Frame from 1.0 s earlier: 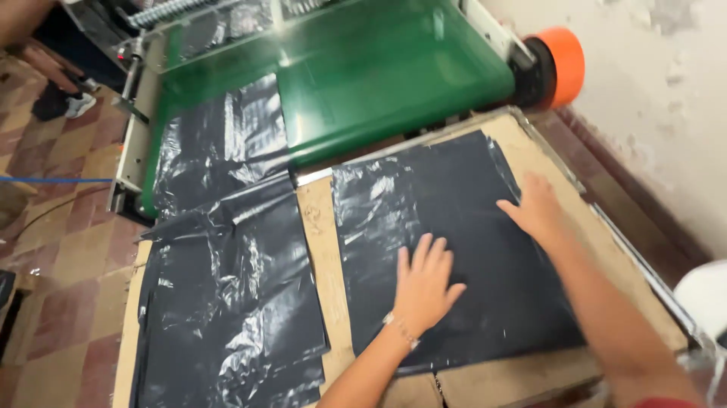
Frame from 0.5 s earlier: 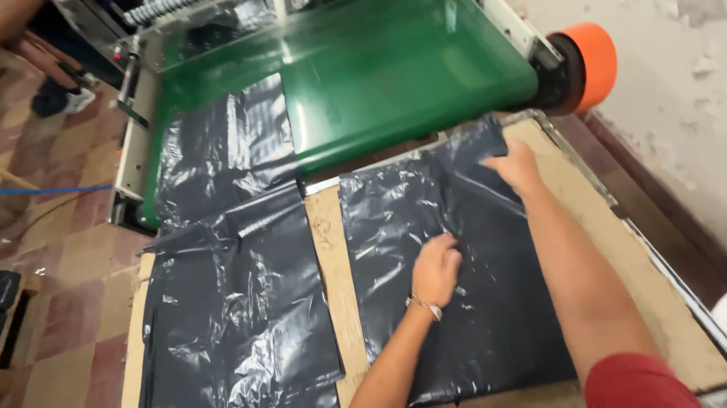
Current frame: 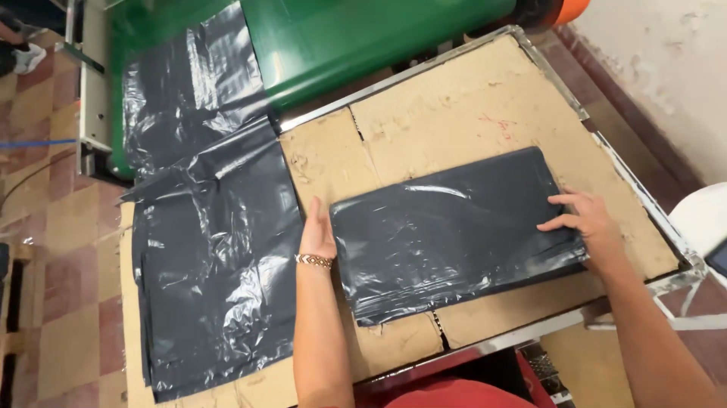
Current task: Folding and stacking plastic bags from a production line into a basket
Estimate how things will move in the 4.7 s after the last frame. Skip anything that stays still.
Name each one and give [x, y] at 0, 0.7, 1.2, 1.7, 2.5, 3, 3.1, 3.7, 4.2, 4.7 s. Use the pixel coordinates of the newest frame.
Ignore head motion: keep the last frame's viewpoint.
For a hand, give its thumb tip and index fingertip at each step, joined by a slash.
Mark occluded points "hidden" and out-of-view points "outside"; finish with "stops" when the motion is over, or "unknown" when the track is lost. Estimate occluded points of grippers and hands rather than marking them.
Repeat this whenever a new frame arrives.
stack of black plastic bags: [452, 236] [451, 230] [488, 243] [515, 227] [504, 231] stops
stack of black plastic bags: [207, 204] [207, 204] [207, 204] [207, 204] [216, 215] [217, 216] [216, 217] [242, 282] [305, 355] [305, 260]
left hand: [313, 196]/[332, 186] [414, 293]/[379, 242] [456, 232]/[465, 267] [355, 227]/[343, 216] [145, 346]/[138, 352] [153, 351]/[160, 348] [154, 352]/[163, 352] outside/[135, 401] outside [221, 278]/[201, 257]
right hand: [562, 230]/[541, 226] [484, 180]/[499, 149] [510, 313]/[504, 289] [502, 259]/[521, 245] [275, 262]/[302, 240] [250, 252]/[277, 237] [246, 254]/[273, 238] [329, 307]/[332, 266] [410, 276]/[398, 261] [298, 181]/[321, 167]

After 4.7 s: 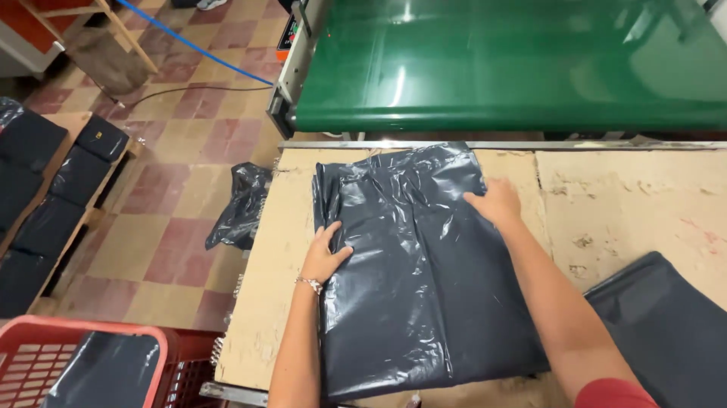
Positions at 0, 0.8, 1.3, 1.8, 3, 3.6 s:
stack of black plastic bags: [418, 272] [419, 263] [422, 317] [423, 320] [470, 337] [549, 380]
left hand: [351, 252]/[340, 225] [408, 261]/[410, 247] [293, 295]/[303, 286] [325, 386]/[331, 376] [400, 296]/[400, 314] [499, 384]/[488, 364]
right hand: [462, 198]/[485, 194] [439, 183]/[443, 176] [522, 330]/[517, 312] [529, 355]/[518, 351] [510, 394]/[492, 388] outside

